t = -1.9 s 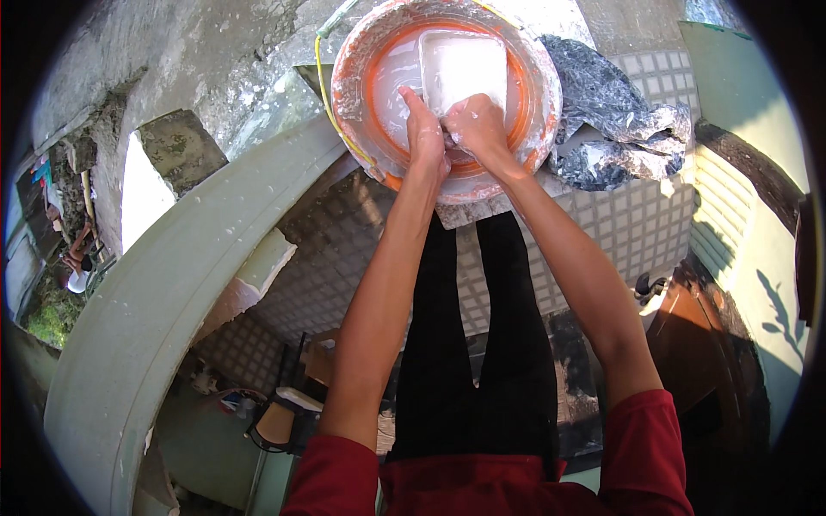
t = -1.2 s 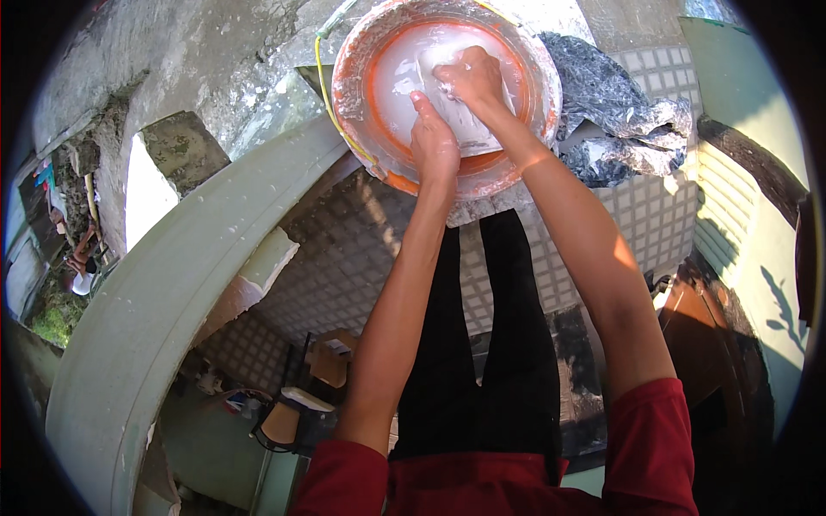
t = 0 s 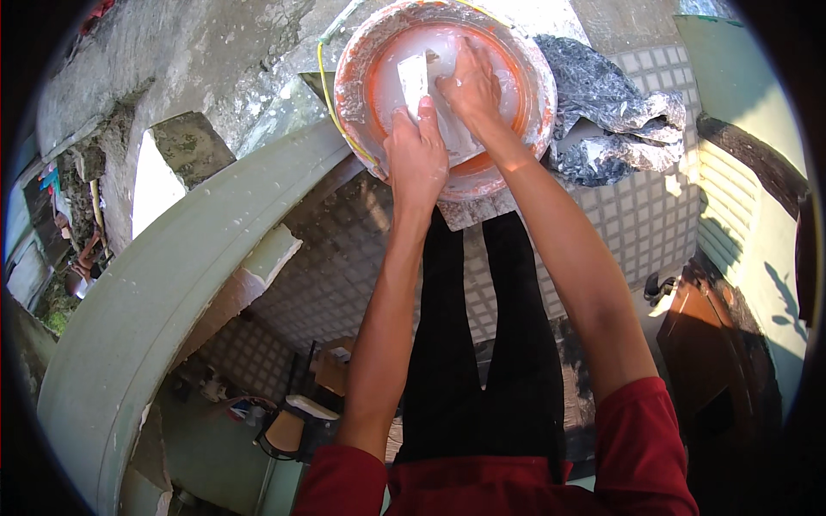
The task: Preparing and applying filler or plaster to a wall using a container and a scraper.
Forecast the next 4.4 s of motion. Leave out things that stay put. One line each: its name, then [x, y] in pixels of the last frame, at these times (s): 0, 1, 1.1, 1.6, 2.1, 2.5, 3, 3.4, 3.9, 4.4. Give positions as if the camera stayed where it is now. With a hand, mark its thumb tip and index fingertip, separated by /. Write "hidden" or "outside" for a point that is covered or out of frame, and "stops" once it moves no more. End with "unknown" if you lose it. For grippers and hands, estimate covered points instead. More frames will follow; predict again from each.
clear rectangular plastic container: [441, 103] [452, 119] [454, 117] [431, 107] [421, 95] [418, 91] [434, 106] [422, 96] [434, 97] [439, 102]
left hand: [420, 101]/[417, 122] [404, 102]/[419, 122] [405, 104]/[420, 126] [401, 90]/[391, 118] [421, 89]/[395, 102] [410, 99]/[396, 109] [415, 111]/[409, 118] [382, 107]/[394, 112] [398, 113]/[402, 111] [407, 115]/[410, 112]
right hand: [442, 77]/[462, 43] [443, 74]/[443, 50] [435, 74]/[438, 50] [448, 71]/[458, 55] [453, 96]/[458, 96] [435, 104]/[433, 104] [431, 76]/[430, 81] [450, 102]/[443, 93] [455, 106]/[450, 101] [452, 83]/[446, 76]

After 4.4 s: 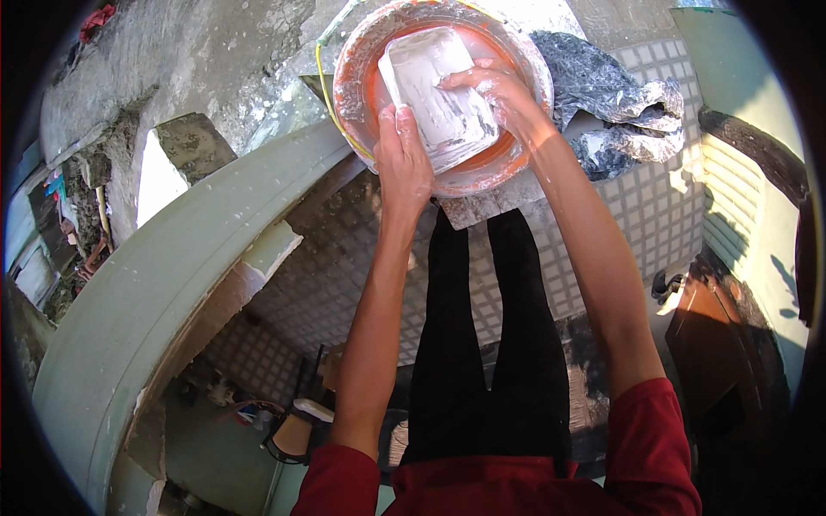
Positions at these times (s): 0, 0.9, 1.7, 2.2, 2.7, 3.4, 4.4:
clear rectangular plastic container: [438, 98] [422, 80] [429, 81] [433, 81] [436, 94] [443, 89] [424, 81]
left hand: [406, 112]/[408, 109] [387, 97]/[393, 99] [399, 98]/[402, 101] [405, 98]/[406, 103] [400, 107]/[408, 111] [414, 108]/[415, 112] [423, 100]/[421, 104]
right hand: [450, 79]/[444, 73] [451, 124]/[448, 110] [454, 120]/[452, 106] [452, 111]/[453, 100] [447, 91]/[444, 85] [452, 104]/[452, 98] [462, 91]/[465, 78]

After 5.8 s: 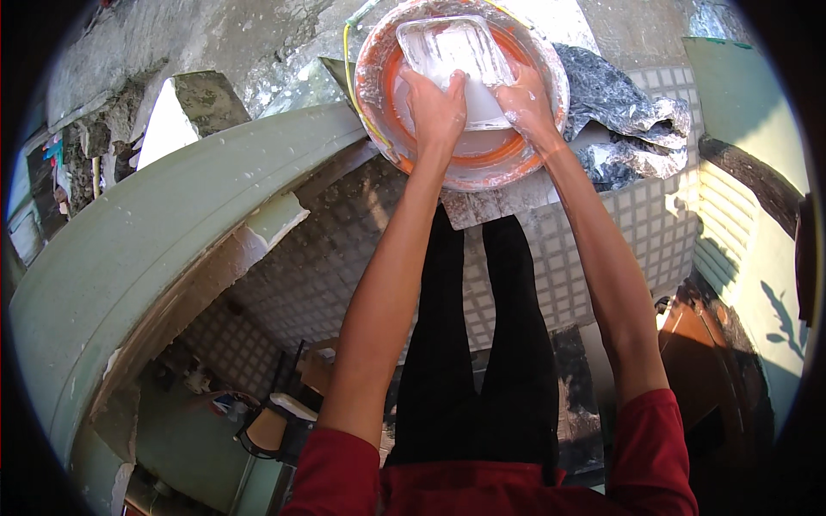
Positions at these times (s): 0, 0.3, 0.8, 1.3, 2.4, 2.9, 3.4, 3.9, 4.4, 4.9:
left hand: [459, 76]/[416, 68] [459, 86]/[427, 71] [466, 89]/[438, 68] [460, 95]/[445, 78] [458, 92]/[441, 78] [460, 77]/[444, 74] [463, 74]/[449, 76] [460, 87]/[443, 87] [422, 93]/[423, 91] [427, 104]/[427, 108]
right hand: [493, 85]/[484, 69] [494, 89]/[486, 73] [497, 82]/[491, 69] [488, 74]/[490, 64] [485, 88]/[488, 81] [482, 81]/[484, 81] [482, 74]/[485, 82] [474, 74]/[487, 91] [492, 91]/[502, 72] [481, 94]/[487, 84]

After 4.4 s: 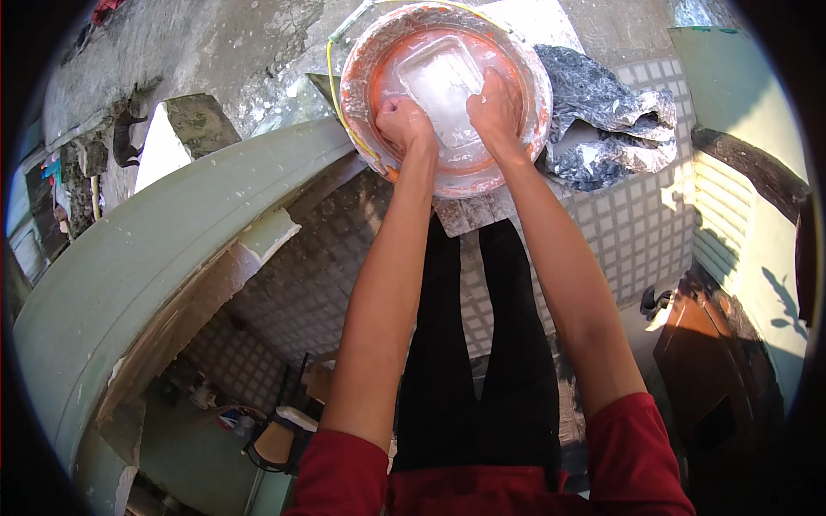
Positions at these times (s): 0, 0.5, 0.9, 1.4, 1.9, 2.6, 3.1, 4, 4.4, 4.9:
clear rectangular plastic container: [445, 89] [437, 87] [428, 86] [437, 90] [418, 92] [439, 76] [415, 94] [450, 90] stops
left hand: [404, 104]/[407, 101] [411, 114]/[412, 119] [420, 110]/[422, 111] [416, 118]/[407, 116] [408, 111]/[392, 103] [416, 100]/[398, 85] [410, 92]/[404, 85] [429, 120]/[422, 108] [431, 128]/[427, 122] [425, 120]/[418, 118]
right hand: [474, 97]/[482, 77] [463, 100]/[469, 91] [454, 96]/[448, 49] [460, 98]/[465, 94] [460, 86]/[469, 76] [476, 85]/[467, 59] [466, 97]/[445, 63] [472, 85]/[490, 80] [472, 84]/[480, 88] [468, 88]/[479, 91]

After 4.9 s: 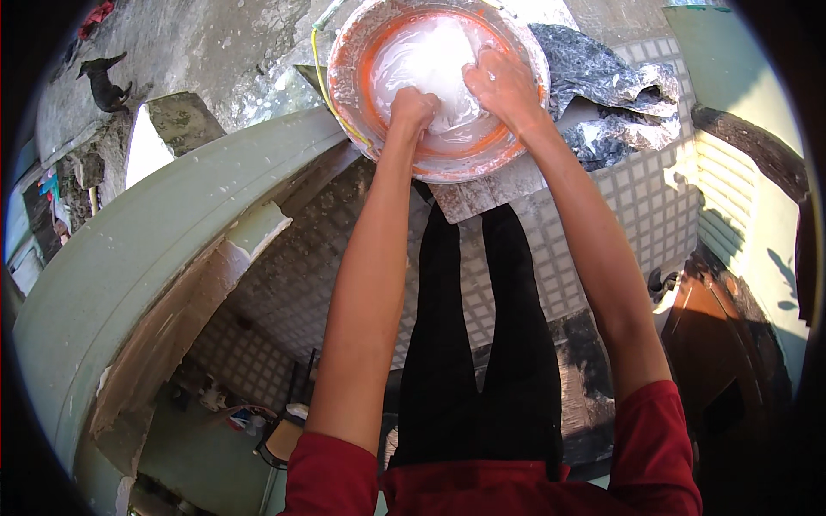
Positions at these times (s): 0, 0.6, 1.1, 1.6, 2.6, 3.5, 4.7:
clear rectangular plastic container: [441, 77] [438, 81] [439, 85] [442, 65] [452, 100] [429, 92] [442, 59]
left hand: [419, 104]/[412, 103] [421, 102]/[418, 109] [415, 81]/[414, 95] [440, 97]/[434, 85] [419, 79]/[412, 73] [407, 83]/[408, 89] [396, 65]/[397, 64]
right hand: [462, 68]/[473, 71] [465, 77]/[478, 76] [463, 88]/[470, 63] [476, 87]/[483, 45] [487, 86]/[487, 61] [471, 89]/[437, 38] [471, 73]/[488, 70]

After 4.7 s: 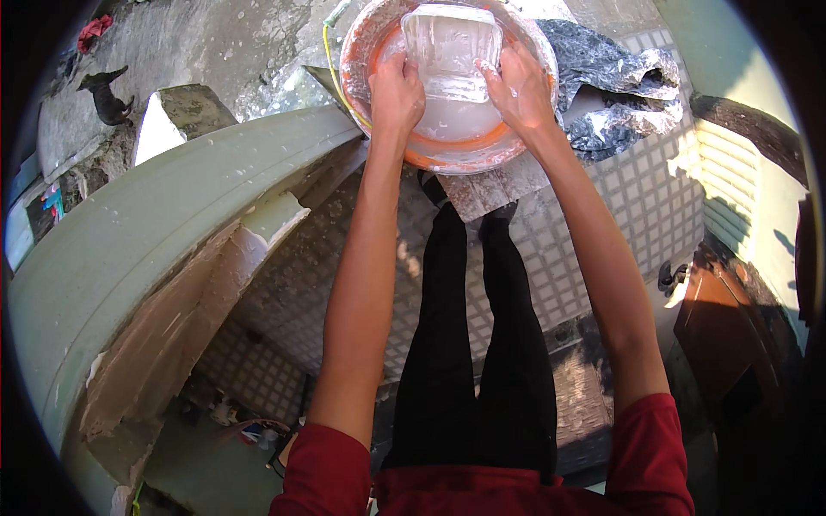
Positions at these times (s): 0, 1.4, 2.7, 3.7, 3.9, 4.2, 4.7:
clear rectangular plastic container: [453, 54] [457, 83] [453, 88] [486, 89] [516, 124] [550, 188] [549, 200]
left hand: [409, 61]/[409, 61] [412, 89]/[410, 87] unknown
right hand: [482, 67]/[498, 63] [478, 80]/[495, 77] [469, 81]/[494, 85] [518, 84]/[537, 102] [550, 121]/[556, 128] [581, 183]/[579, 178] [575, 194]/[578, 194]

